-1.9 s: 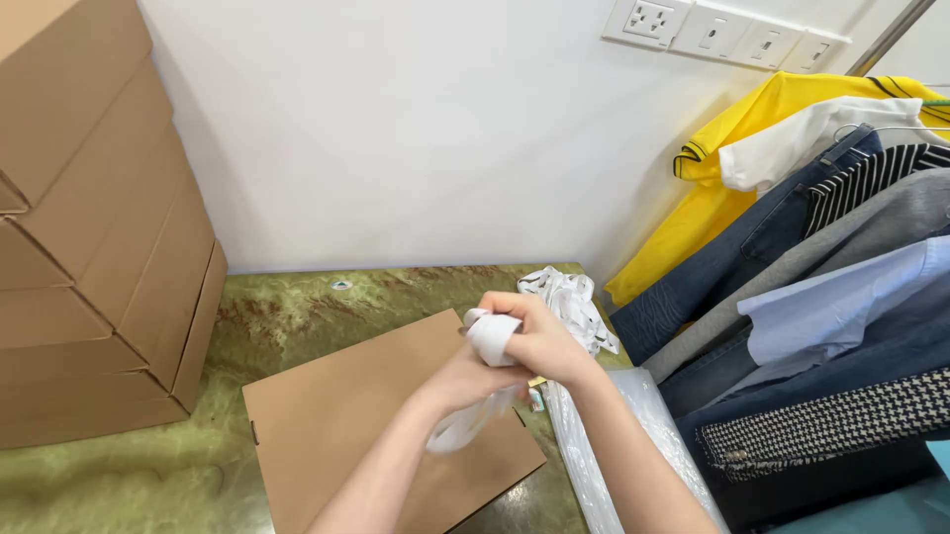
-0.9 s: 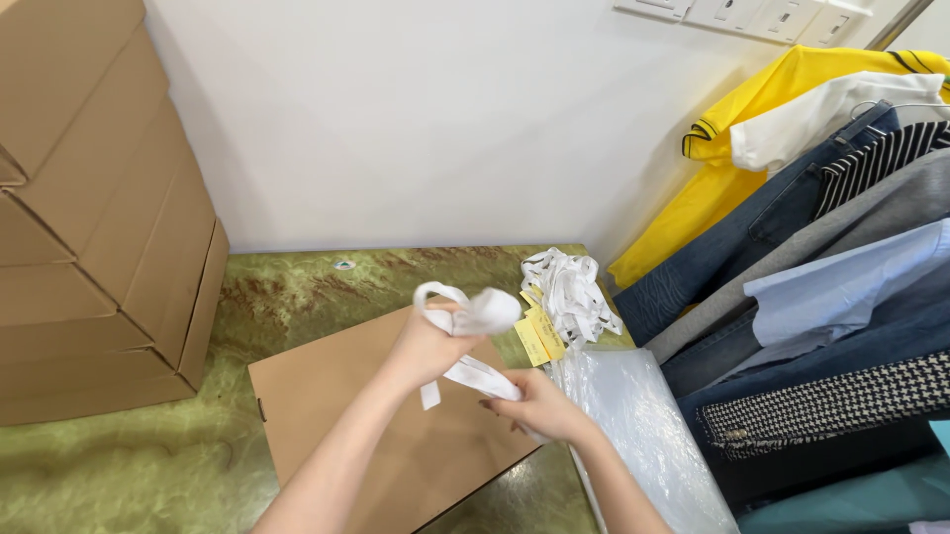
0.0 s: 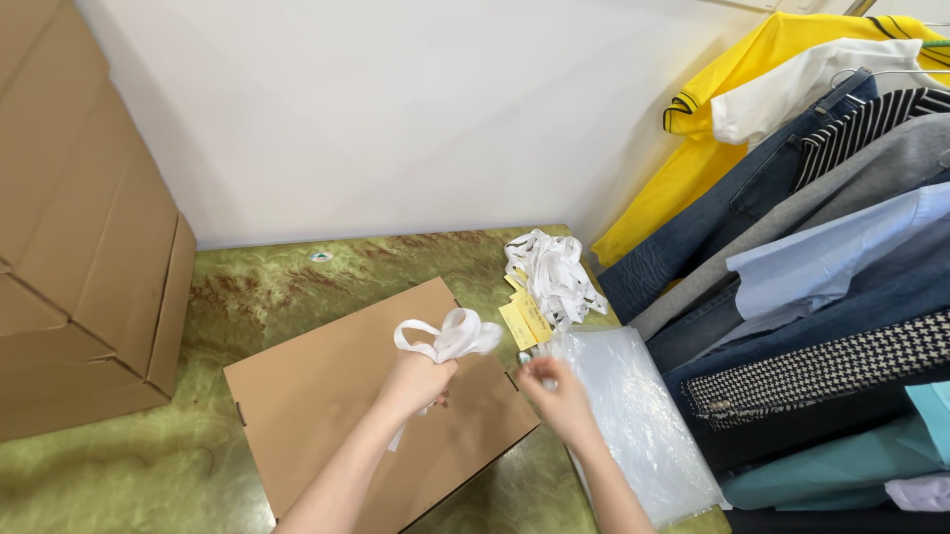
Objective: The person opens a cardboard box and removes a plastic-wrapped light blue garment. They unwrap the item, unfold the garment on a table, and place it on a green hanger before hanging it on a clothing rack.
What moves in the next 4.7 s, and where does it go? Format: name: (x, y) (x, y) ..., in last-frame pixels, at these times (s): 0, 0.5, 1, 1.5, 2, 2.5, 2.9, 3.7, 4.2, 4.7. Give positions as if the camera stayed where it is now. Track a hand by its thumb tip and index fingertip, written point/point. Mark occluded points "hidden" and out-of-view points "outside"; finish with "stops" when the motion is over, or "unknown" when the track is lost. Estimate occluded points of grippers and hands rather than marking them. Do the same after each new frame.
white ribbon: (453, 338) (496, 366) (616, 288) (574, 237) (571, 249) hidden hidden hidden hidden hidden
brown cardboard box: (364, 400) (364, 400) (364, 400) (364, 400) (364, 400) (364, 400) (364, 400) (383, 413) (436, 383) (434, 352)
left hand: (459, 367)/(448, 379) (491, 394)/(482, 387) (481, 368)/(464, 358) (441, 365)/(412, 339) (444, 367)/(417, 342) (443, 370)/(415, 347) (356, 425)/(312, 414) (306, 517)/(273, 510) (331, 480)/(298, 474) (320, 422)/(309, 390)
right hand: (512, 380)/(520, 369) (477, 375)/(470, 364) (598, 289)/(591, 316) (558, 254)/(577, 252) (545, 266)/(577, 243) (549, 275)/(575, 247) (547, 323)/(554, 298) (521, 409)/(512, 403) (556, 395)/(568, 378) (439, 452)/(464, 380)

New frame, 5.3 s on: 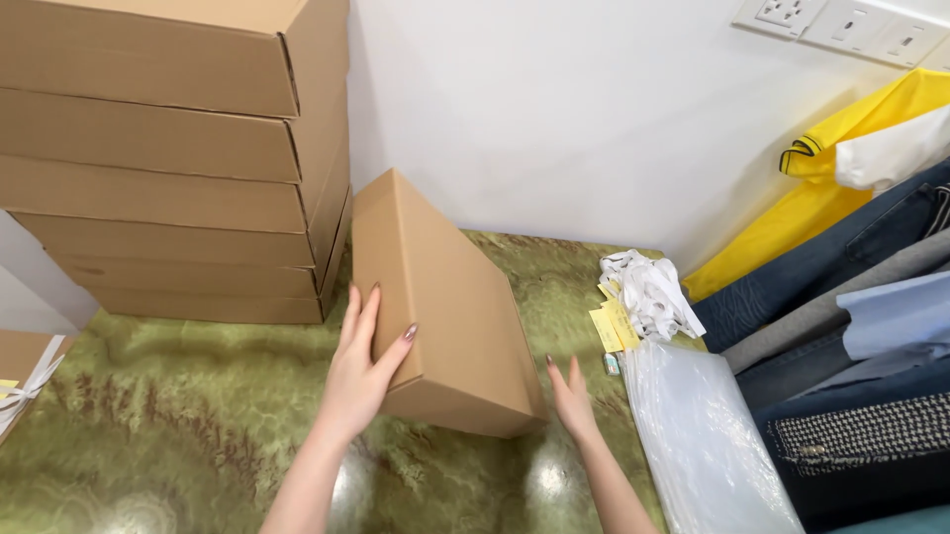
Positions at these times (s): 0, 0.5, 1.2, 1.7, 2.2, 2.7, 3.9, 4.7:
brown cardboard box: (442, 311) (460, 324) (463, 337) (463, 316) (462, 317) (458, 332) (461, 258) (469, 249)
left hand: (409, 329)/(375, 286) (369, 332)/(355, 322) (374, 392)/(359, 392) (371, 353)/(357, 365) (364, 355)/(355, 369) (373, 370)/(346, 411) (436, 371)/(419, 347) (453, 357)/(425, 327)
right hand: (549, 361)/(574, 356) (568, 377)/(563, 379) (564, 392)/(562, 396) (551, 367)/(569, 378) (553, 370)/(576, 388) (539, 378)/(557, 386) (599, 144)/(621, 123) (525, 280)/(531, 264)

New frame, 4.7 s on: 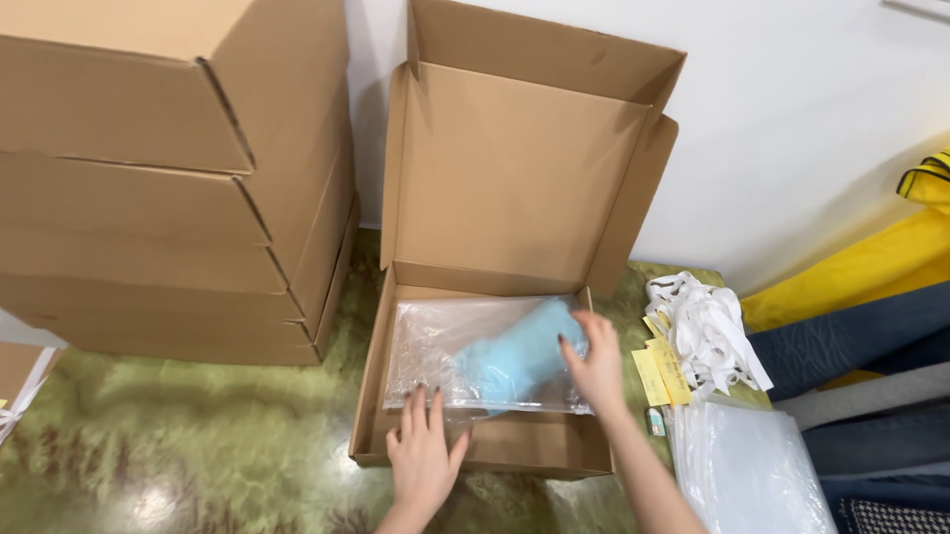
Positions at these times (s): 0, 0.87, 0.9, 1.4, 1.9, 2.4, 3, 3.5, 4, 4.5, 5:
light blue garment in clear plastic bag: (508, 357) (489, 361) (489, 362) (487, 364) (497, 381) (453, 463) (324, 527) (208, 487) (191, 445) (178, 432) (178, 432)
left hand: (470, 430)/(437, 389) (438, 352)/(409, 361) (435, 352)/(407, 361) (438, 355)/(410, 351) (440, 380)/(430, 367) (357, 482)/(353, 448) outside (30, 533)/(45, 504) (26, 479)/outside (166, 450)/(174, 410) (391, 248)/(351, 193)
right hand: (562, 337)/(571, 315) (529, 352)/(561, 344) (524, 354)/(555, 346) (532, 344)/(573, 343) (560, 375)/(570, 368) (529, 496)/(541, 465) outside outside/(244, 506) (190, 505)/(252, 447) (297, 479)/(304, 454) (617, 304)/(652, 289)

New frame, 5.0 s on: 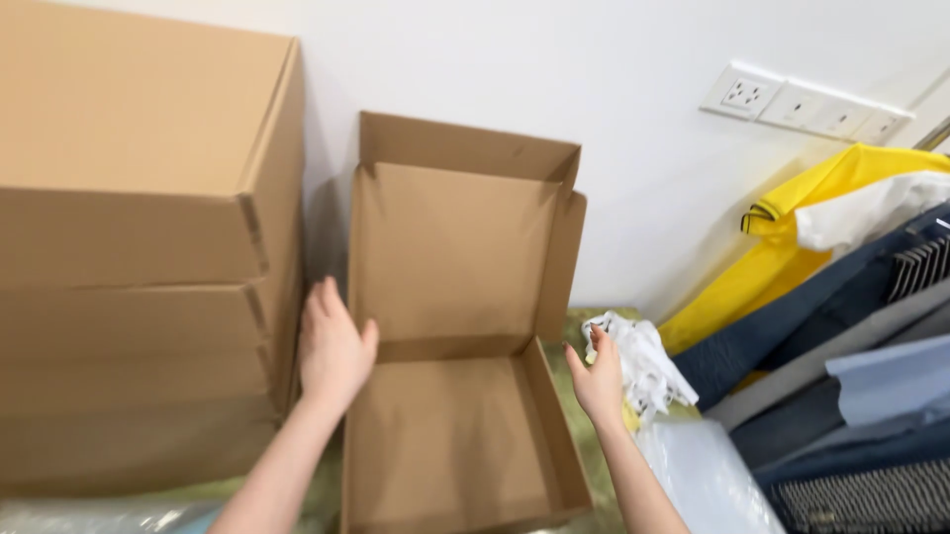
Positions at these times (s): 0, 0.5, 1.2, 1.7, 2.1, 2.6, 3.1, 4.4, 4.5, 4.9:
brown cardboard box: (453, 341) (457, 321) (466, 334) (477, 414) (481, 445) (467, 463) (462, 467) (524, 423) (522, 422) (519, 410)
left hand: (367, 326)/(326, 281) (360, 291)/(351, 310) (369, 329)/(365, 343) (371, 421)/(355, 406) outside/(336, 474) outside outside/(333, 524) (340, 438)/(347, 407) (363, 435)/(344, 414) (363, 419)/(343, 401)
right hand: (568, 346)/(592, 328) (553, 294)/(552, 312) (561, 324)/(555, 341) (582, 389)/(579, 385) (633, 489)/(636, 444) outside/(613, 509) (569, 506)/(601, 487) (683, 429)/(659, 403) (662, 415)/(655, 404) (666, 397)/(659, 398)

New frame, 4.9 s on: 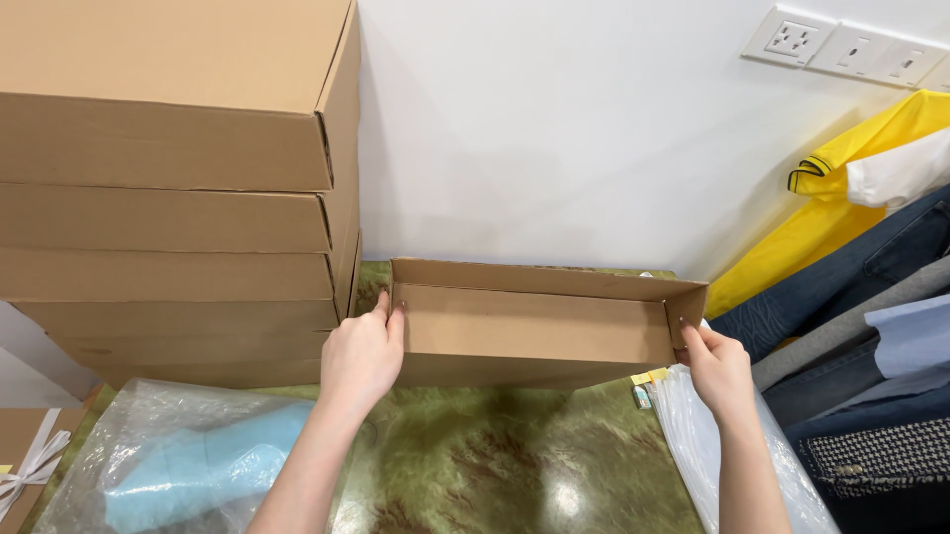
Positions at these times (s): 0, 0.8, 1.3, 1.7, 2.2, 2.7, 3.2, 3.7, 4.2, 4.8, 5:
brown cardboard box: (537, 326) (525, 325) (517, 320) (521, 326) (497, 362) (493, 374) (518, 377) (597, 342) (712, 206) outside outside
left hand: (401, 309)/(386, 302) (392, 311)/(380, 249) (397, 305)/(405, 285) (390, 318)/(384, 289) (396, 414)/(364, 375) (416, 433)/(378, 385) (429, 410)/(412, 376) (486, 411)/(460, 344) (576, 402)/(502, 236) unknown
right hand: (678, 324)/(673, 328) (661, 329)/(674, 288) (650, 319)/(655, 292) (648, 335)/(675, 303) (600, 440)/(630, 403) (562, 449)/(594, 409) (606, 457)/(618, 415) (738, 479)/(756, 423) outside (374, 102)/outside outside

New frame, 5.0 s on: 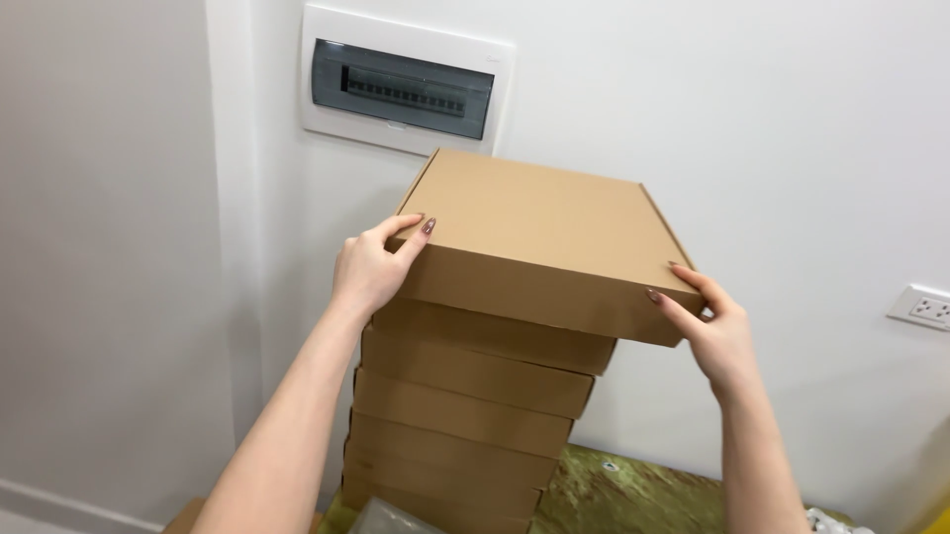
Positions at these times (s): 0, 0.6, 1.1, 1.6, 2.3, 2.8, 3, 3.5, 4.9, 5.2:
brown cardboard box: (543, 240) (512, 252) (522, 291) (522, 291) hidden hidden hidden hidden hidden hidden
light blue garment in clear plastic bag: (389, 521) (389, 521) (389, 521) outside outside outside outside outside outside outside
left hand: (434, 228)/(424, 219) (408, 227)/(393, 210) (351, 482)/(337, 473) outside outside outside outside outside outside outside
right hand: (649, 297)/(674, 267) (570, 272)/(612, 243) outside outside outside outside outside outside outside outside

